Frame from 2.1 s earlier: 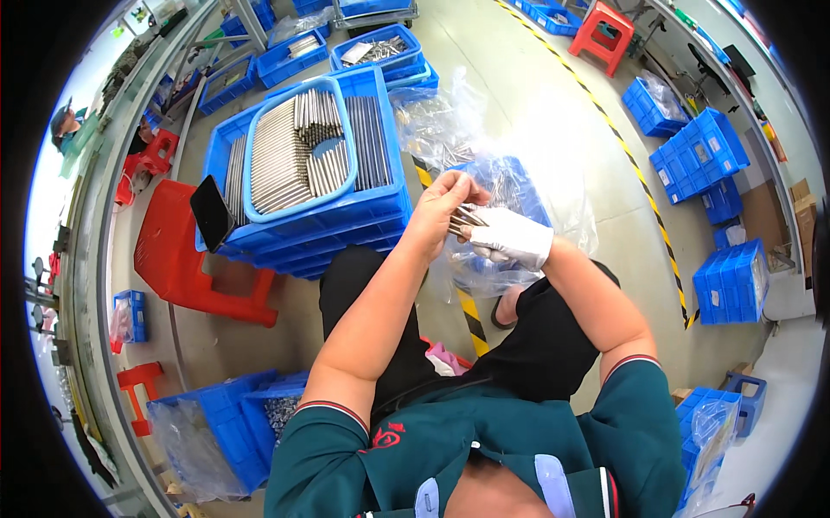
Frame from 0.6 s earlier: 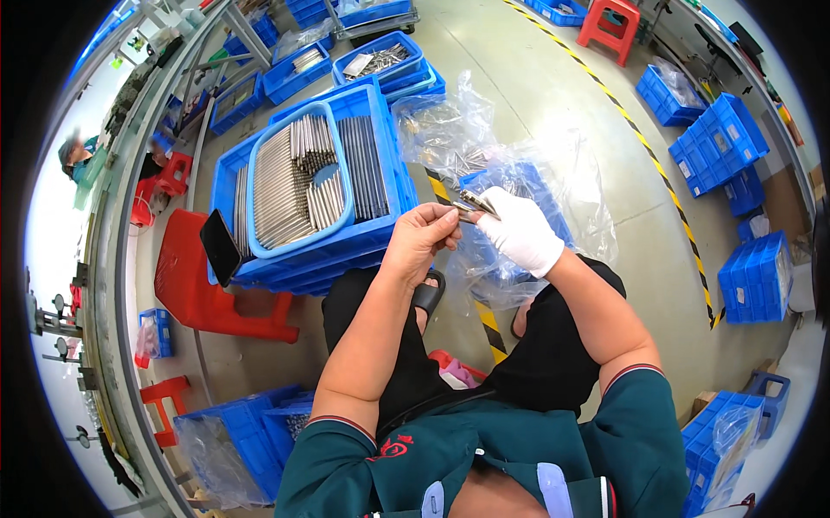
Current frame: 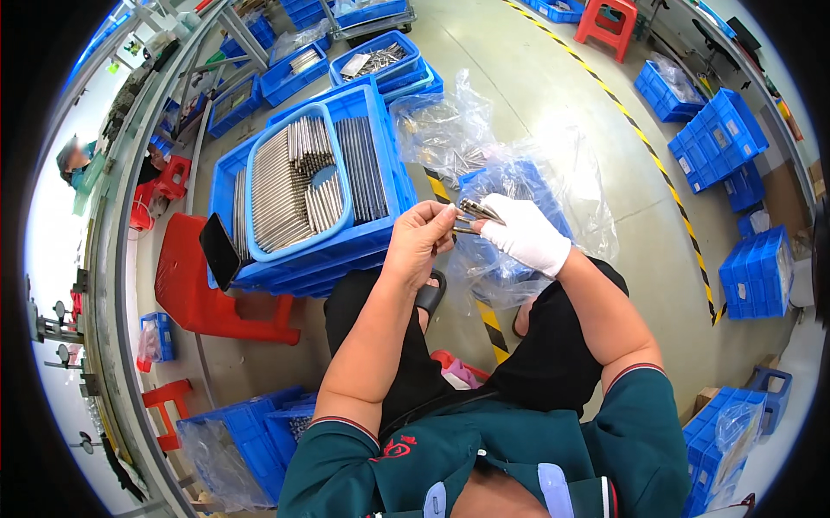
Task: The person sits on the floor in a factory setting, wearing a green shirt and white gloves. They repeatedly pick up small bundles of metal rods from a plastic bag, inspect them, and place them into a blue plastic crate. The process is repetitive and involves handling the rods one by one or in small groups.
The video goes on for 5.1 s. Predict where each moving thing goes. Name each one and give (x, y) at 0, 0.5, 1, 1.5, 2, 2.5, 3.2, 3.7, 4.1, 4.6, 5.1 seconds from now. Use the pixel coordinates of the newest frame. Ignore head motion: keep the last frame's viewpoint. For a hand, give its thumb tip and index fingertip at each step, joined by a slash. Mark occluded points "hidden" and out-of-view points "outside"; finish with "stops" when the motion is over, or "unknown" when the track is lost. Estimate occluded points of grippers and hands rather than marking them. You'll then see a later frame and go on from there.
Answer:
bundle of metal rods: (476, 216) (476, 216) (478, 222) (474, 223) (481, 231) (475, 235) (476, 235) (485, 240) (477, 251) stops
left hand: (450, 208)/(455, 216) (453, 211)/(455, 218) (454, 210)/(458, 215) (462, 219)/(460, 221) (455, 214)/(456, 218) (456, 223)/(455, 227) (455, 220)/(462, 223) (453, 218)/(454, 220) (462, 228)/(462, 230) stops
right hand: (478, 227)/(488, 221) (476, 227)/(486, 224) (479, 226)/(489, 240) (473, 226)/(490, 228) (477, 229)/(484, 239) (472, 238)/(480, 238) (474, 236)/(481, 236) (478, 240)/(490, 247) (471, 249)/(487, 257) (470, 257)/(487, 264) (465, 258)/(483, 265)

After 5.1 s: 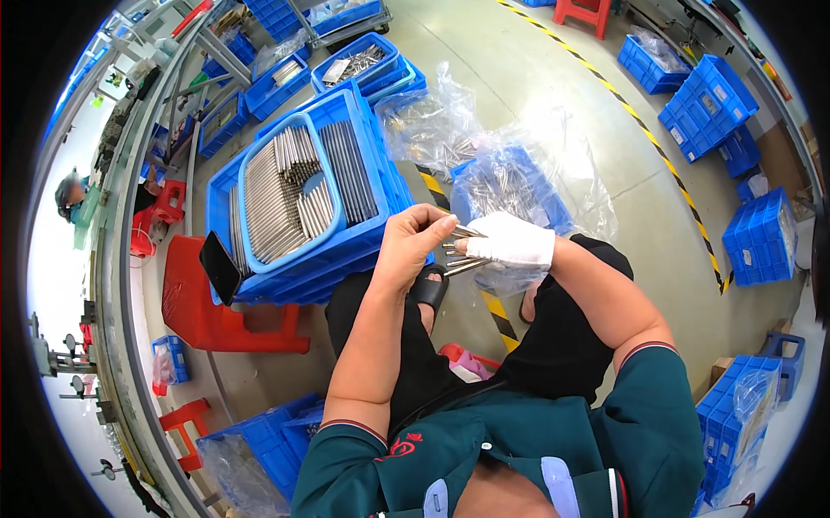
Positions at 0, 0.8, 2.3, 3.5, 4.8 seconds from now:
bundle of metal rods: (467, 246) (467, 222) (449, 228) (468, 197) (465, 211)
left hand: (449, 218)/(448, 220) (450, 187)/(463, 200) (437, 183)/(433, 190) (424, 196)/(436, 206) (441, 211)/(441, 216)
right hand: (458, 249)/(478, 254) (463, 243)/(463, 247) (452, 231)/(452, 250) (474, 210)/(482, 220) (467, 223)/(476, 219)

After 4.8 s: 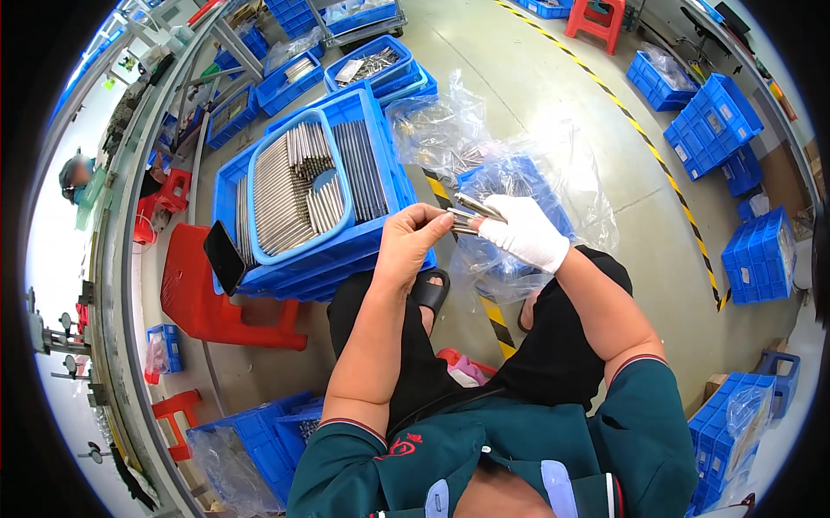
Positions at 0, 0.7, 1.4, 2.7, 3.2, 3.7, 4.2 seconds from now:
bundle of metal rods: (473, 215) (476, 221) (472, 220) (468, 233) (467, 228) (467, 241) (466, 240)
right hand: (475, 227)/(484, 224) (479, 230)/(487, 237) (476, 228)/(484, 234) (469, 231)/(482, 249) (467, 231)/(476, 237) (463, 239)/(481, 253) (464, 237)/(477, 252)

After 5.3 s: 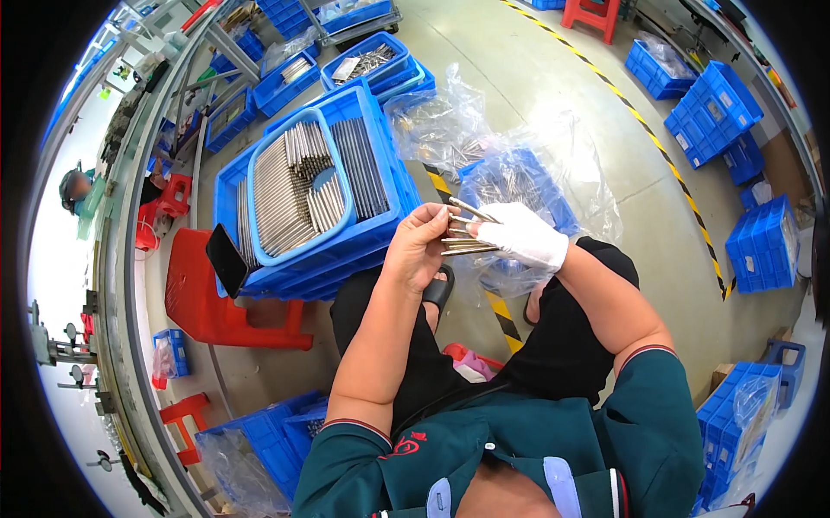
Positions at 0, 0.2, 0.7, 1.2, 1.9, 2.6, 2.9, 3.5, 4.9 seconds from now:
bundle of metal rods: (471, 229) (473, 234) (472, 226) (475, 230) (479, 252) (474, 251) (474, 249) (474, 251) (433, 180)
left hand: (442, 213)/(452, 212) (442, 219)/(453, 215) (449, 214)/(455, 214) (455, 219)/(456, 220) (439, 213)/(445, 223) (453, 220)/(466, 226) (446, 218)/(465, 216) (447, 219)/(460, 221) (451, 226)/(444, 234)
right hand: (472, 230)/(477, 239) (473, 233)/(478, 242) (474, 228)/(482, 238) (477, 232)/(486, 242) (485, 258)/(490, 260) (479, 258)/(486, 263) (477, 255)/(484, 260) (478, 256)/(486, 266) (450, 195)/(455, 200)

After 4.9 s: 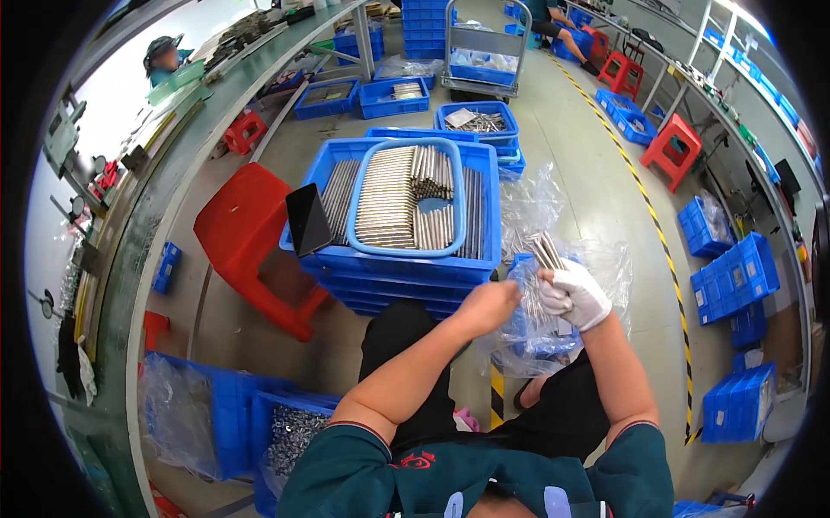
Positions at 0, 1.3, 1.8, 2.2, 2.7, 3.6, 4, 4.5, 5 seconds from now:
bundle of metal rods: (546, 254) (431, 165) stops
clear plastic bag of rods: (542, 302) (542, 302) (542, 302) (542, 302) (548, 299) (535, 286) (536, 286) (542, 295) (543, 304)
left hand: (522, 294)/(510, 299) (530, 305)/(523, 308) (529, 304)/(529, 309) (526, 283)/(529, 292) (533, 289)/(534, 299) (519, 287)/(522, 297) (520, 288)/(523, 298) (529, 289)/(528, 302) (532, 295)/(533, 306)
right hand: (547, 270)/(547, 276) (446, 156)/(451, 156) (533, 171)/(536, 169) (579, 301)/(579, 304) (552, 321)/(554, 320) (518, 290)/(519, 290) (515, 293)/(513, 294) (535, 305)/(533, 304) (542, 348)/(541, 348)

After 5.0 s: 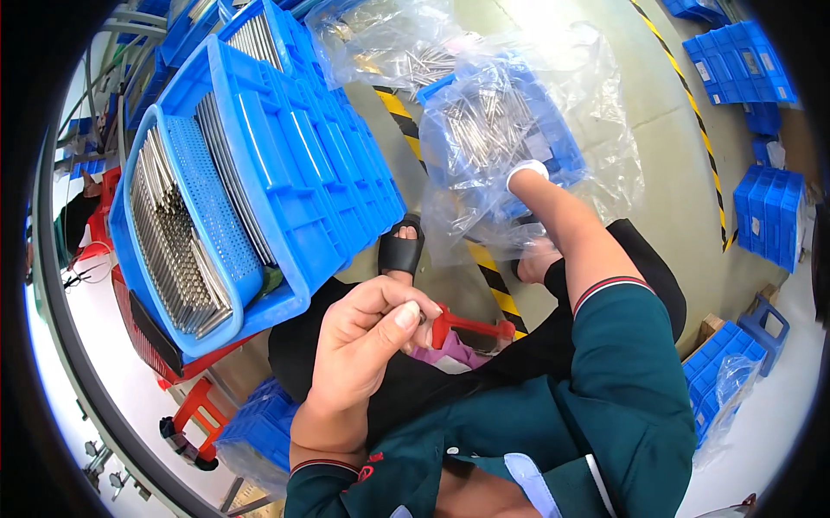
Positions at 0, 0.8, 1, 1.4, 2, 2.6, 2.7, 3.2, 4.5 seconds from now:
bundle of metal rods: hidden hidden (524, 162) (520, 188) (444, 265) (439, 254) (441, 257) (452, 246) (433, 273)
left hand: (409, 308)/(428, 309) (414, 309)/(431, 310) (408, 302)/(427, 301) (396, 272)/(417, 271) (373, 281)/(397, 276) (376, 272)/(386, 272) (379, 275)/(387, 275) (405, 272)/(412, 256) (380, 276)/(397, 269)
right hand: (521, 186)/(520, 184) (521, 178)/(521, 176) (537, 173)/(538, 170) (527, 206)/(538, 211) (456, 285)/(469, 260) (450, 269)/(464, 250) (451, 272)/(465, 252) (456, 271)/(473, 248) (444, 296)/(464, 274)

